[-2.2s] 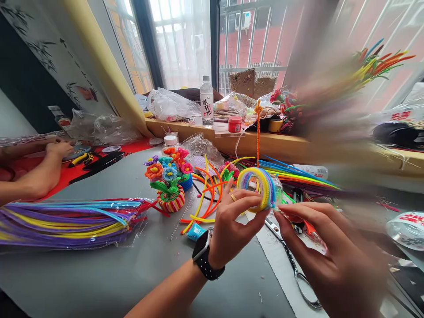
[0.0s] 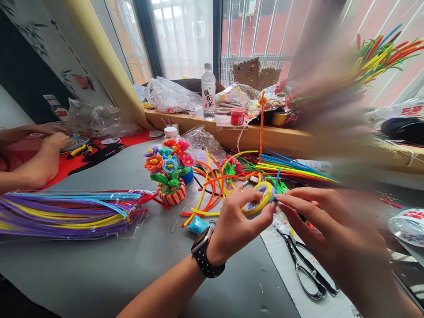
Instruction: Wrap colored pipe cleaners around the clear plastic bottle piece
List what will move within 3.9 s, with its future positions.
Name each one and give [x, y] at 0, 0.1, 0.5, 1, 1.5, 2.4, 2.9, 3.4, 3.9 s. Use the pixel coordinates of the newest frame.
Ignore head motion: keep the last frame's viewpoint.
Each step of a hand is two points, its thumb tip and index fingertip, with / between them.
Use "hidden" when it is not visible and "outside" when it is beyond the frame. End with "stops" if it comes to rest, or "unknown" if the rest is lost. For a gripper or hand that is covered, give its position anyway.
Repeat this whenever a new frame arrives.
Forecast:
clear plastic bottle piece with pipe cleaner stripes: [260, 200] [259, 200] [261, 202] [261, 203] [261, 202] [260, 199] [266, 191] [271, 195] [272, 197]
left hand: [276, 206]/[271, 213] [276, 205]/[272, 213] [274, 203]/[274, 215] [274, 206]/[275, 217] [273, 203]/[275, 216] [271, 200]/[272, 206] [275, 209]/[272, 209] [279, 216]/[280, 214] [281, 219]/[279, 218]
right hand: [290, 208]/[282, 198] [289, 208]/[283, 199] [287, 209]/[278, 199] [289, 209]/[283, 198] [287, 208]/[285, 199] [292, 217]/[282, 205] [297, 205]/[290, 182] [292, 214]/[284, 179] [290, 218]/[287, 180]

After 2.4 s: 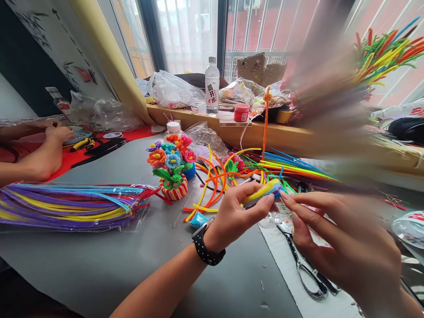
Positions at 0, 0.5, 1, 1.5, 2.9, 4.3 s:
clear plastic bottle piece with pipe cleaner stripes: [264, 196] [270, 189] [276, 193] [278, 195] [299, 215] [280, 194]
left hand: [276, 198]/[277, 204] [279, 207]/[277, 206] [284, 214]/[285, 211] [286, 217]/[285, 215] [289, 240]/[297, 200] [292, 218]/[276, 175]
right hand: [298, 216]/[288, 203] [304, 203]/[296, 179] [297, 213]/[290, 177] [296, 216]/[293, 177] [332, 255]/[306, 192] [300, 224]/[292, 211]

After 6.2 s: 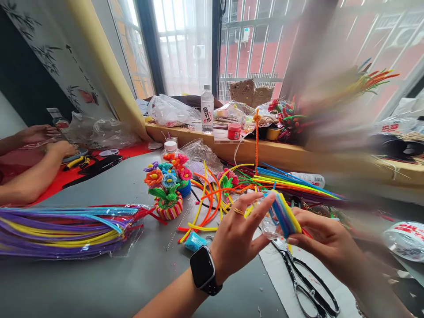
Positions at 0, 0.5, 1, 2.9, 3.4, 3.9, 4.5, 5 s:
clear plastic bottle piece with pipe cleaner stripes: [280, 216] [280, 217] [277, 214] hidden hidden hidden [253, 243] [254, 256]
left hand: [275, 233]/[276, 197] [271, 233]/[278, 206] [265, 227]/[285, 212] [202, 179]/[210, 182] [210, 196]/[204, 214] [204, 219]/[200, 224] [212, 189]/[207, 208] [206, 194]/[209, 197]
right hand: [286, 243]/[281, 239] [287, 239]/[276, 224] [287, 242]/[278, 232] unknown

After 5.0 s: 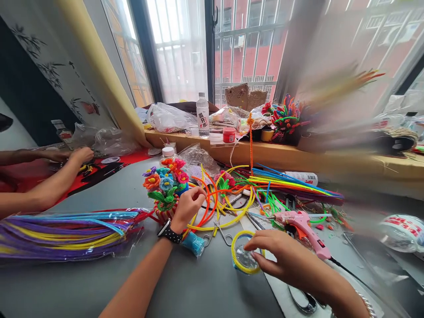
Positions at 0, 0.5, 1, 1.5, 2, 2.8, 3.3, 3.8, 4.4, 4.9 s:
light blue pipe cleaner: hidden hidden hidden hidden hidden hidden hidden [296, 128] [260, 142] [245, 175]
loose bunch of multicolored pipe cleaners: [290, 185] [290, 185] [292, 183] [290, 191] [289, 193] [291, 195] stops
left hand: [203, 197]/[205, 199] [209, 190]/[206, 197] [211, 200]/[213, 190] [216, 204]/[218, 201] [218, 208]/[222, 198] [227, 202]/[231, 196] [260, 188]/[262, 181] unknown
right hand: [255, 257]/[246, 257] [297, 190]/[303, 200] [266, 174]/[268, 171] [273, 185]/[273, 184] [264, 179]/[267, 178] [264, 185]/[266, 182] [267, 183]/[268, 179] [294, 132]/[295, 133] [251, 138]/[253, 139] [245, 167]/[244, 165]

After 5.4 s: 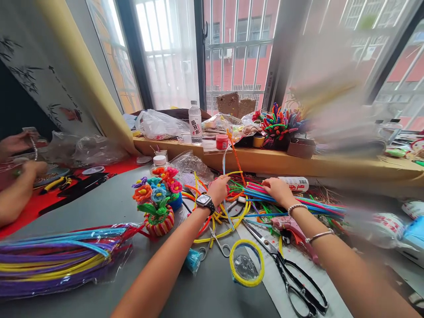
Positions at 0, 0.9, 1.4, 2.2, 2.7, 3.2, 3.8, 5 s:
clear plastic bottle piece with pipe cleaner stripes: [246, 263] [246, 263] [246, 263] [254, 236] [249, 217] [252, 226] [250, 227] [250, 230]
pink pipe cleaner: hidden [265, 174] [262, 145] [304, 201] [321, 215] [314, 217] [309, 218] [283, 224]
light blue pipe cleaner: [225, 168] [226, 192] stops
loose bunch of multicolored pipe cleaners: [288, 201] [287, 200] [287, 200] [277, 199] stops
right hand: [262, 188]/[264, 184] [265, 178]/[268, 174] [263, 146]/[260, 143] [295, 198]/[288, 193] [295, 226]/[284, 222] [277, 226]/[272, 226] [267, 228]/[267, 228] [272, 228]/[273, 227]

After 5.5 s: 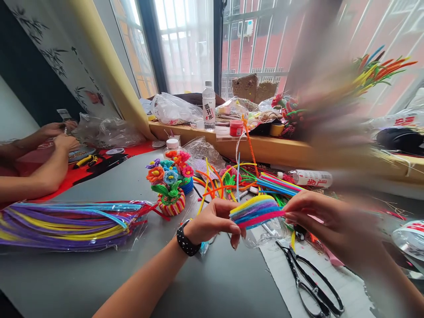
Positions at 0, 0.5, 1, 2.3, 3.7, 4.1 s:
clear plastic bottle piece with pipe cleaner stripes: [258, 219] [257, 232] [249, 251] [241, 207] [245, 189] [247, 193]
pink pipe cleaner: [282, 214] [274, 229] [264, 251] [263, 205] [293, 206] [300, 186]
left hand: [242, 234]/[240, 234] [231, 244]/[233, 246] [214, 247]/[217, 252] unknown
right hand: [289, 219]/[286, 216] [281, 225]/[282, 225] [280, 251]/[261, 229] [260, 219]/[248, 210] [296, 215]/[293, 222] [313, 148]/[300, 155]

